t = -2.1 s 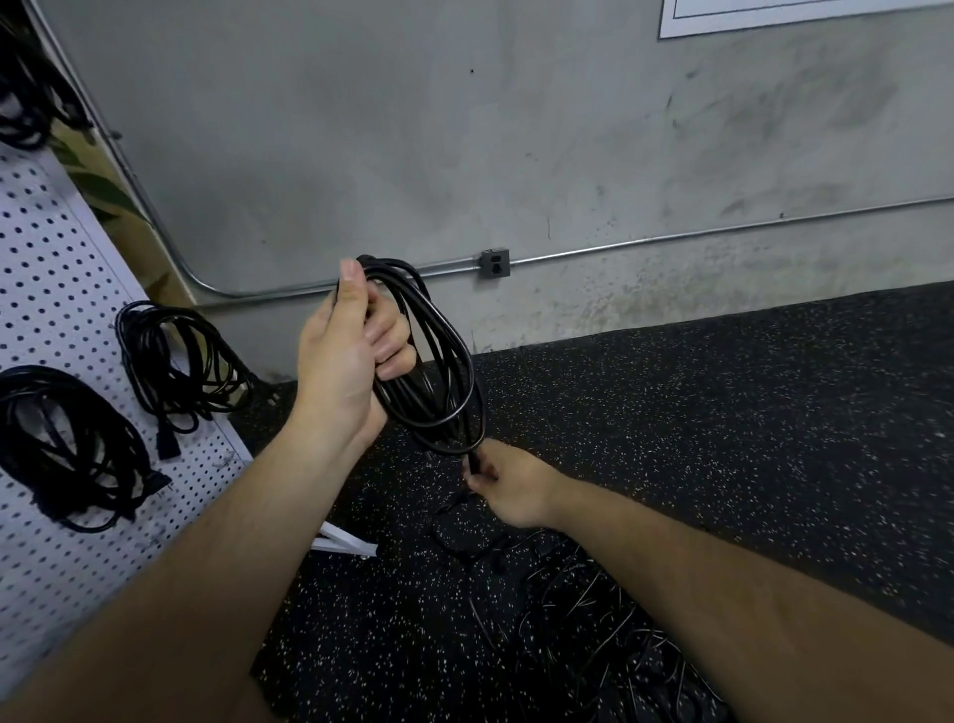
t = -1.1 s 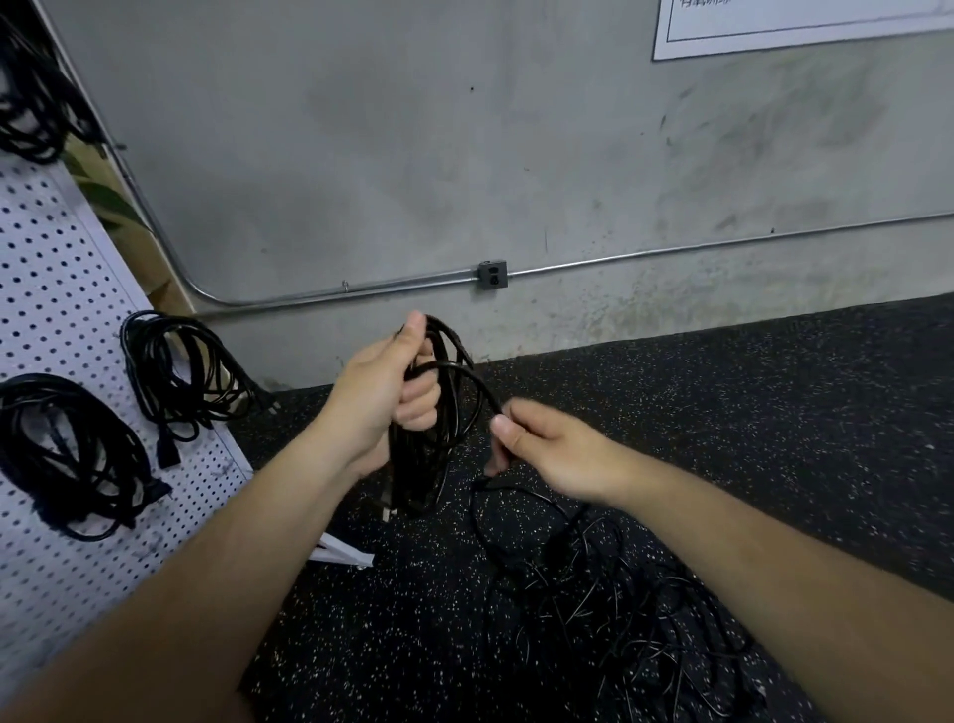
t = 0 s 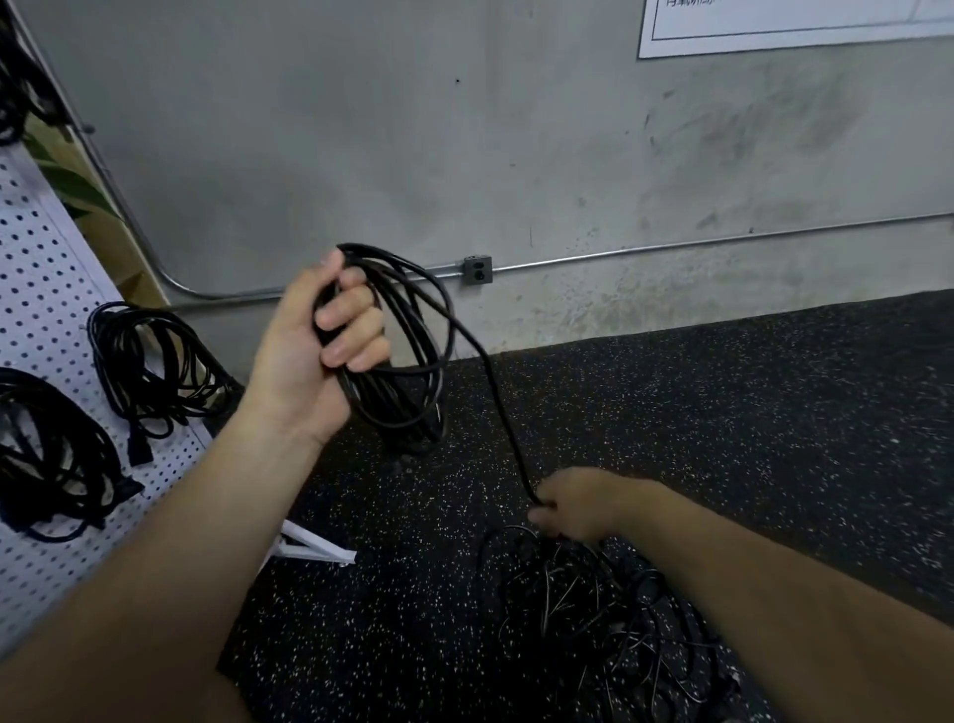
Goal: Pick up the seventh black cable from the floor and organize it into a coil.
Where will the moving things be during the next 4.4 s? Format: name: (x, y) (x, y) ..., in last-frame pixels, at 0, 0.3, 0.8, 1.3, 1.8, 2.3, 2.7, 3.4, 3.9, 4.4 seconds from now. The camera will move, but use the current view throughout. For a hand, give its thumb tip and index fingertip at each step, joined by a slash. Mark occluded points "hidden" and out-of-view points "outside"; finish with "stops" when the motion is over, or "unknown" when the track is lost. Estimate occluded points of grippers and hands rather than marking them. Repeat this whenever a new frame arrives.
black power cable: (396, 346) (421, 381) (410, 395) (444, 419) (449, 423) (454, 421) (497, 397) (484, 397) (484, 388) (467, 460)
left hand: (351, 260)/(356, 287) (397, 296)/(403, 326) (380, 316)/(382, 339) (421, 321)/(425, 350) (424, 331)/(427, 356) (433, 367)/(445, 357) (508, 413)/(497, 399) (460, 388)/(444, 380) (421, 399)/(442, 396) (497, 382)/(509, 412)
right hand: (529, 512)/(537, 515) (467, 434)/(474, 410) (456, 387)/(446, 387) (457, 391)/(459, 365) (478, 350)/(465, 352) (455, 389)/(464, 349) (534, 338)/(508, 323) (523, 354)/(522, 340) (561, 356)/(531, 340) (499, 382)/(453, 360)

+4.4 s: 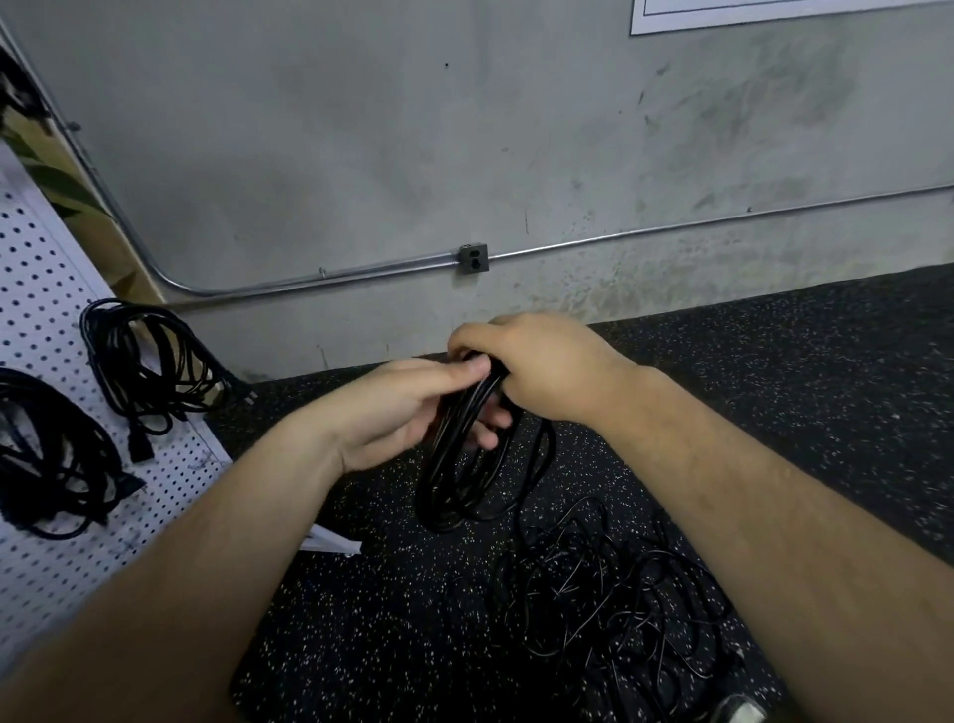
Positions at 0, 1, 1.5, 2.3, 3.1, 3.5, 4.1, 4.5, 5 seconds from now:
black power cable: (465, 444) (327, 290) (311, 344) (392, 354) (399, 390) (421, 396) (371, 332) (418, 340) (293, 280)
left hand: (492, 364)/(505, 395) (238, 223)/(258, 233) (325, 313)/(340, 324) (369, 308)/(378, 312) (359, 336)/(407, 343) (401, 324)/(415, 336) (345, 273)/(366, 280) (442, 343)/(455, 357) (351, 291)/(352, 306)
right hand: (495, 365)/(448, 345) (417, 498)/(409, 492) (387, 464)/(374, 461) (490, 401)/(506, 424) (493, 351)/(495, 370) (472, 335)/(481, 344) (472, 430)/(478, 459) (441, 431)/(440, 441) (477, 454)/(477, 469)

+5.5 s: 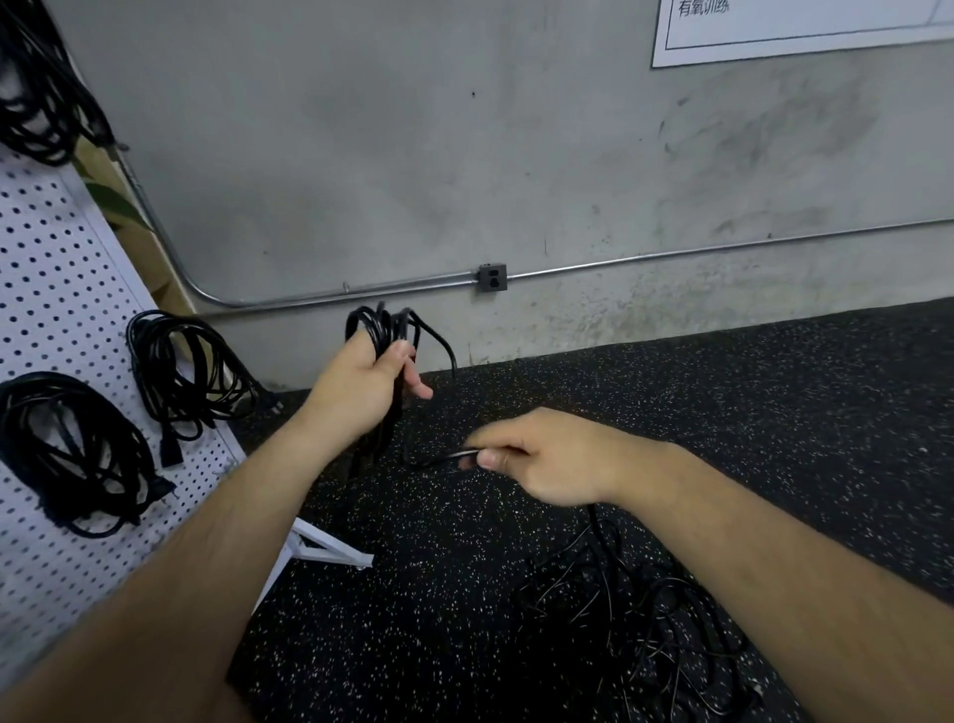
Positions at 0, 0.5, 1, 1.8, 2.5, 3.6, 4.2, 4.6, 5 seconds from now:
black power cable: (391, 373) (451, 426) (428, 380) (443, 415) (469, 432) (427, 447) (451, 448) (439, 403) (446, 456)
left hand: (402, 340)/(413, 366) (461, 372)/(477, 395) (395, 295)/(412, 318) (479, 395)/(457, 394) (492, 385)/(475, 394) (395, 395)/(416, 371) (428, 402)/(432, 390) (419, 386)/(444, 372) (429, 392)/(422, 363)
right hand: (477, 454)/(461, 469) (458, 409)/(511, 408) (509, 446)/(516, 469) (538, 361)/(550, 402) (476, 411)/(476, 386) (439, 463)/(454, 472) (456, 370)/(460, 417) (492, 324)/(482, 368) (473, 383)/(462, 453)

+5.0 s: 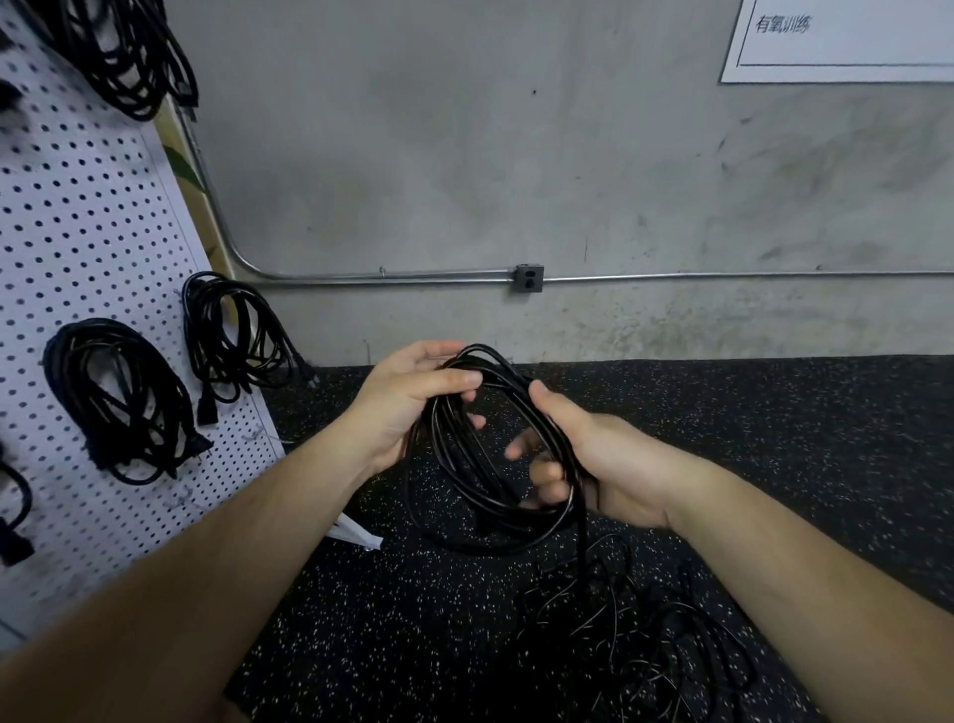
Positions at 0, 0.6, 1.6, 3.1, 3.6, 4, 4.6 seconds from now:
black power cable: (489, 450) (499, 436) (520, 376) (537, 395) (438, 290) (412, 290) (514, 355)
left hand: (479, 384)/(472, 354) (517, 362)/(510, 336) (508, 348)/(518, 355) (529, 374)/(538, 391) (418, 267)/(427, 278) (412, 296)/(422, 299) (501, 339)/(508, 346)
right hand: (526, 381)/(505, 449) (522, 365)/(512, 354) (527, 346)/(523, 334) (520, 337)/(537, 331) (505, 540)/(499, 545) (508, 484)/(507, 479) (543, 364)/(575, 380)

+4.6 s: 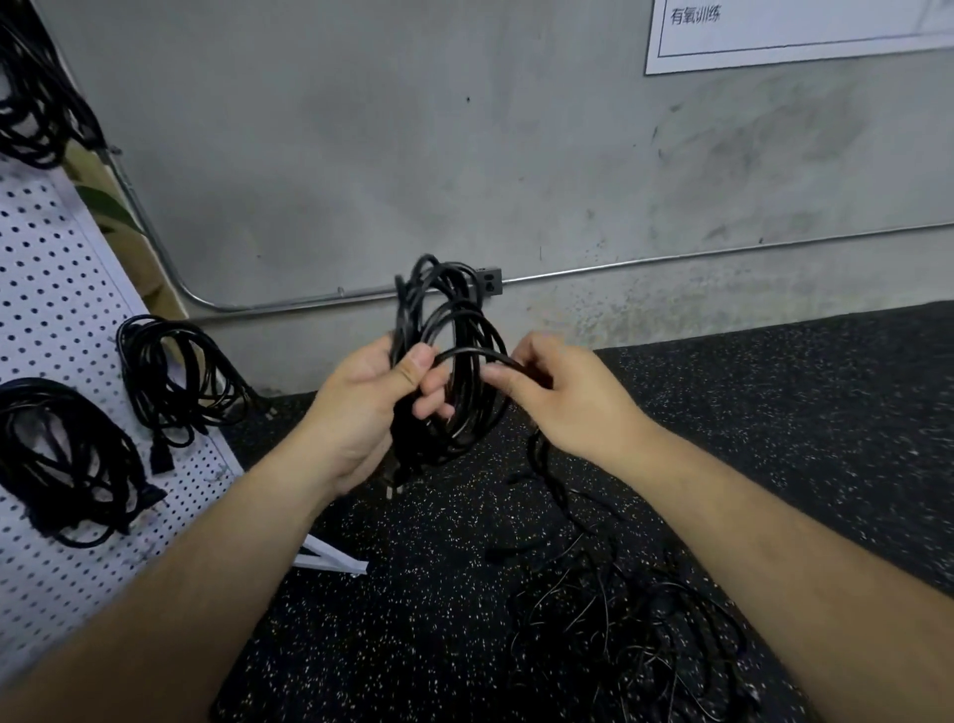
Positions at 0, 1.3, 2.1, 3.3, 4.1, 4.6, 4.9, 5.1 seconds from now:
black power cable: (452, 365) (436, 388) (340, 303) (466, 409) (487, 430) (416, 351) (428, 361) (411, 359)
left hand: (434, 352)/(444, 357) (435, 355)/(446, 367) (369, 317)/(361, 314) (457, 372)/(466, 377) (479, 371)/(481, 401) (375, 300)/(362, 327) (393, 302)/(376, 337) (375, 299)/(360, 331)
right hand: (482, 370)/(517, 381) (481, 419)/(450, 401) (555, 476)/(533, 487) (479, 369)/(481, 343) (494, 356)/(525, 373) (514, 491)/(514, 476) (473, 509)/(448, 456) (459, 522)/(435, 502)

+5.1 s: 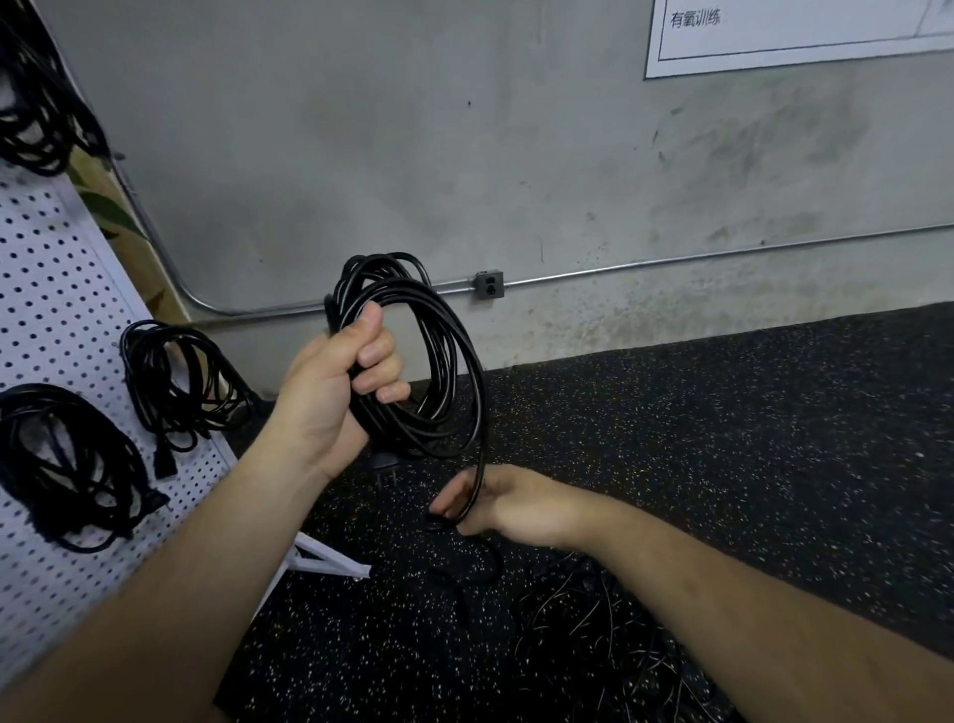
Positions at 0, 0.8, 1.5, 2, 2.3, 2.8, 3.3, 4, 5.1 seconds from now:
black power cable: (414, 365) (407, 356) (485, 444) (430, 383) (391, 370) (426, 375) (420, 370) (390, 381) (431, 474)
left hand: (378, 305)/(364, 338) (441, 359)/(437, 358) (481, 368)/(471, 401) (392, 304)/(403, 333) (399, 334)/(392, 340) (464, 359)/(446, 366) (450, 348)/(436, 350) (400, 335)/(390, 342) (479, 461)/(479, 460)
right hand: (463, 528)/(438, 508) (440, 475)/(469, 499) (541, 360)/(576, 366) (504, 503)/(528, 496) (525, 505)/(508, 480) (484, 431)/(476, 436) (514, 401)/(494, 399) (551, 440)/(535, 448) (482, 482)/(436, 389)

